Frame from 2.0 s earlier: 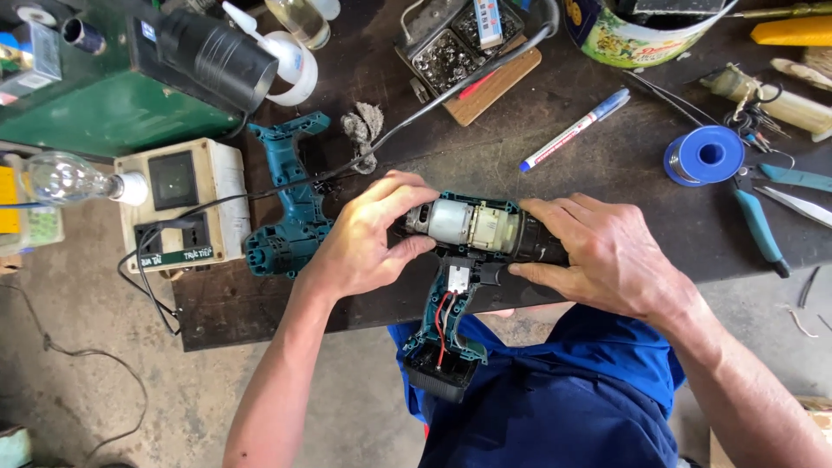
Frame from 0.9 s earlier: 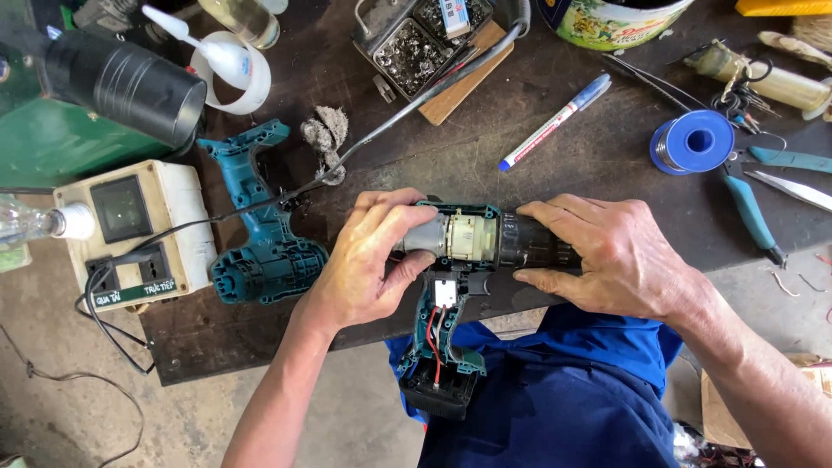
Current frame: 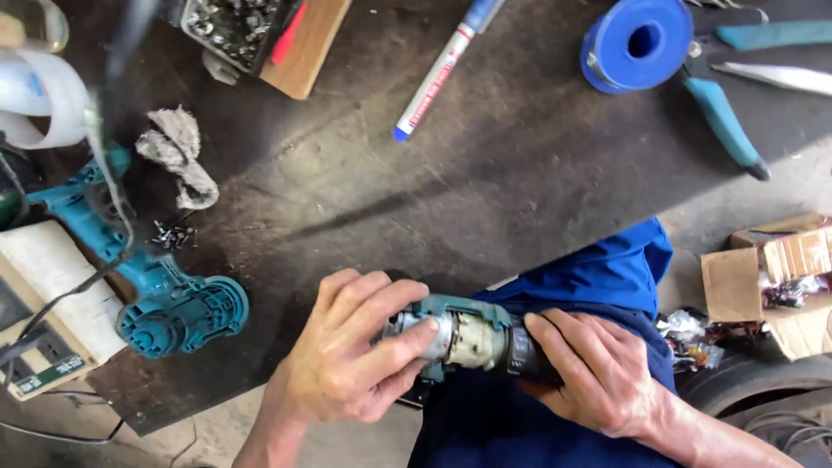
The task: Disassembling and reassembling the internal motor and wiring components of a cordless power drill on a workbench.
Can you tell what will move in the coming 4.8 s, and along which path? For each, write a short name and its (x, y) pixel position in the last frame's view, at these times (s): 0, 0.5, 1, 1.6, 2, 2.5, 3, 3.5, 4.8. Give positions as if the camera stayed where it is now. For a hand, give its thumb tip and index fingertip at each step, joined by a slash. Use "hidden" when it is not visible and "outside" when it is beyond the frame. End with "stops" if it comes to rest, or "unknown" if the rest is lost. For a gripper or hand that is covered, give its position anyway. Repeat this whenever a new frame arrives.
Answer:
opened teal cordless drill with exposed motor: (462, 344) (452, 297) (456, 264) (480, 231) (464, 239) (459, 241) (432, 241) (434, 241) (426, 227)
left hand: (421, 346)/(428, 329) (430, 274)/(464, 236) (483, 273)/(471, 206) (534, 210)/(480, 110) (523, 226)/(504, 131) (516, 257)/(492, 136) (395, 155)/(365, 40) (385, 208)/(400, 112) (377, 189)/(361, 116)
right hand: (516, 378)/(534, 319) (500, 334)/(542, 270) (496, 334)/(532, 260) (485, 336)/(530, 286) (471, 333)/(513, 305) (479, 344)/(533, 309) (456, 320)/(519, 279) (458, 315)/(522, 280) (444, 298)/(540, 228)

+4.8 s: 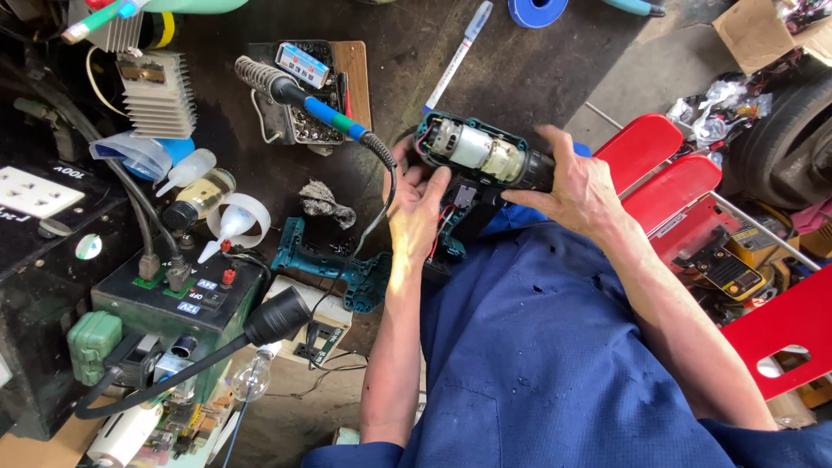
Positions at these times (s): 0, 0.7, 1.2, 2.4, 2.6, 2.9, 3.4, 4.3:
opened teal cordless drill with exposed motor: (478, 169) (456, 159) (451, 159) (431, 172) (433, 167) (464, 160) (459, 155) (446, 155)
pointed metal tweezers: outside outside outside (482, 59) (471, 77) (564, 28) (560, 55) (508, 84)
white marker pen with blue cap: (458, 57) (465, 76) (460, 81) (460, 81) (451, 63) (486, 26) stops
left hand: (446, 167)/(416, 135) (400, 140)/(392, 124) (448, 154)/(374, 121) (495, 164)/(408, 166) (486, 159)/(405, 155) (506, 166)/(451, 145) (472, 135)/(449, 137) (455, 137)/(451, 143)
right hand: (507, 198)/(540, 130) (493, 190)/(508, 122) (492, 210)/(497, 144) (496, 82)/(484, 43) (481, 86)/(491, 70) (556, 44)/(576, 47) (519, 75)/(492, 66) (469, 112)/(458, 113)

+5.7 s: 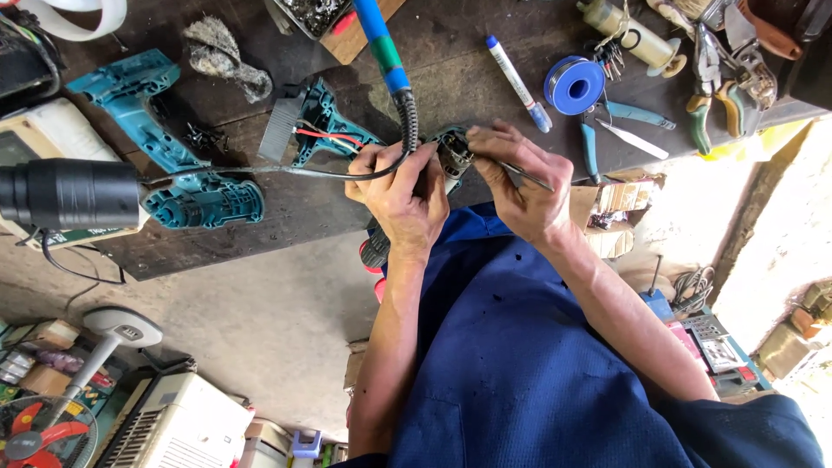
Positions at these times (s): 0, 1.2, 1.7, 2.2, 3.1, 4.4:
opened teal cordless drill with exposed motor: (416, 162) (413, 164) (413, 164) (415, 166) (414, 163) (393, 180)
pointed metal tweezers: (517, 172) (516, 164) (500, 155) (501, 157) (506, 143) (436, 149)
left hand: (431, 152)/(438, 149) (428, 166)/(425, 153) (434, 190)/(432, 159) (435, 187)/(435, 158) (463, 183)/(438, 147) (436, 207)/(411, 183)
right hand: (473, 153)/(468, 146) (480, 151)/(476, 142) (468, 155)/(464, 144) (467, 157)/(461, 146) (468, 137)/(466, 131) (429, 142)/(446, 145)

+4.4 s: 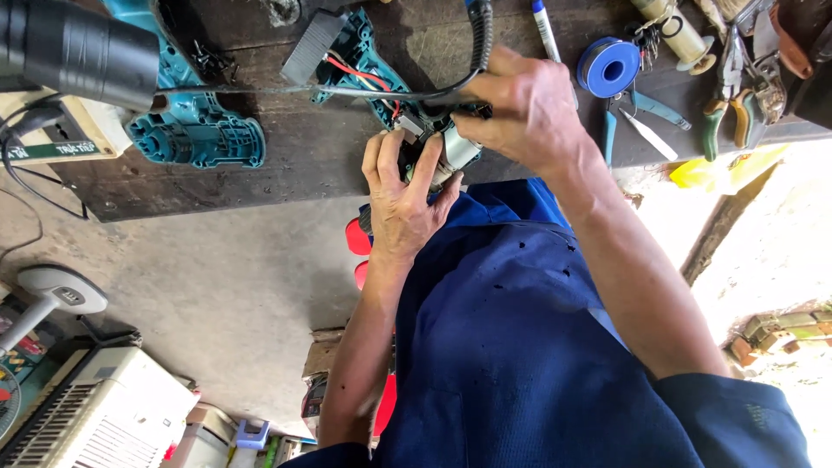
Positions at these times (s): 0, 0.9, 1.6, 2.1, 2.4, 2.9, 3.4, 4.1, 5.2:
pointed metal tweezers: (465, 109) hidden (511, 118) (474, 145) (479, 139) (467, 125) (545, 94) (515, 116) (491, 74)
left hand: (459, 168)/(438, 138) (461, 170)/(421, 150) (461, 173)/(412, 135) (456, 171)/(410, 134) (455, 171)/(410, 134) (455, 169)/(426, 133) (455, 169)/(433, 130) (453, 169)/(442, 121) (455, 172)/(446, 114)
right hand: (459, 101)/(477, 106) (465, 106)/(504, 117) (525, 123)/(495, 112) (442, 153)/(436, 143) (446, 140)/(449, 138) (441, 118)/(451, 118) (525, 91)/(532, 89) (475, 109)/(493, 108) (485, 81)/(510, 99)

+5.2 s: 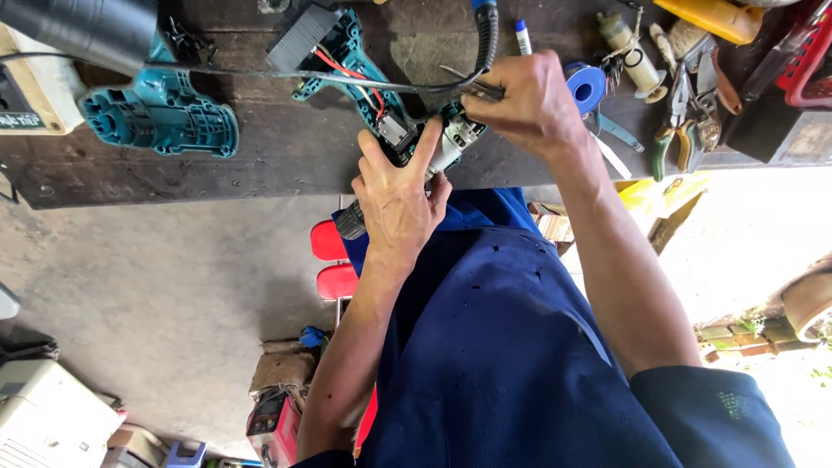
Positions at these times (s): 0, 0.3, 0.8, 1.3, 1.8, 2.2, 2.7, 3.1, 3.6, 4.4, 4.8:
opened teal cordless drill with exposed motor: (403, 137) (405, 137) (408, 133) (418, 133) (415, 132) (409, 128) (415, 139) (369, 112) (383, 127) (375, 116) (385, 115)
pointed metal tweezers: (474, 85) (456, 88) (528, 59) (597, 98) (564, 94) (570, 143) (579, 143) (588, 143) (596, 144) (633, 83) (633, 83)
left hand: (435, 177)/(431, 118) (435, 177)/(433, 117) (438, 171)/(433, 118) (441, 170)/(440, 116) (440, 172)/(439, 113) (454, 163)/(425, 109) (427, 213)/(394, 165) (354, 172)/(325, 140) (394, 171)/(380, 161) (364, 162)/(347, 182) (368, 128)/(356, 68)
right hand: (469, 91)/(491, 110) (428, 100)/(480, 87) (466, 100)/(474, 94) (480, 135)/(489, 137) (478, 132)/(487, 124) (474, 157)/(489, 145) (444, 188)/(467, 119) (437, 128)/(440, 64) (518, 156)/(543, 131) (454, 119)/(466, 85) (432, 103)/(432, 63)

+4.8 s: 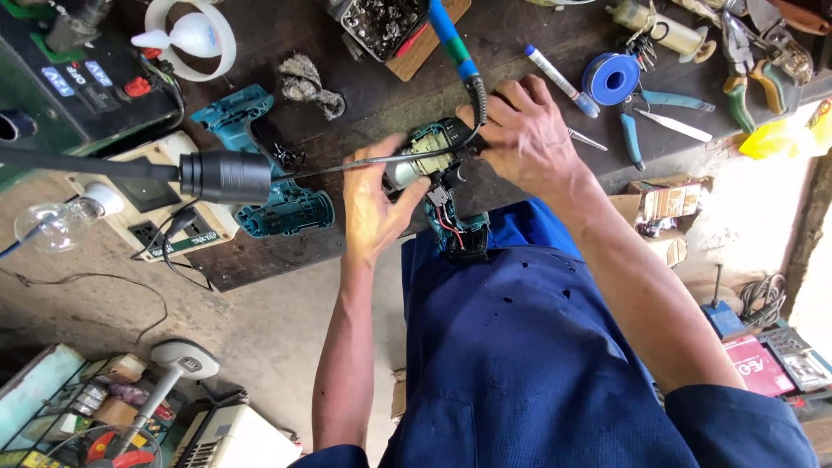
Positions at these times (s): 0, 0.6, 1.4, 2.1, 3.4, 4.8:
opened teal cordless drill with exposed motor: (435, 162) (437, 165) (448, 171) (452, 177) (444, 158) (429, 136)
left hand: (423, 178)/(404, 137) (428, 173)/(410, 141) (443, 185)/(426, 141) (440, 184)/(425, 141) (433, 166)/(413, 122) (329, 263)/(327, 253)
right hand: (474, 138)/(464, 109) (478, 133)/(465, 110) (501, 163)/(494, 109) (568, 116)/(575, 86) (486, 127)/(527, 76) (553, 236)/(559, 225)

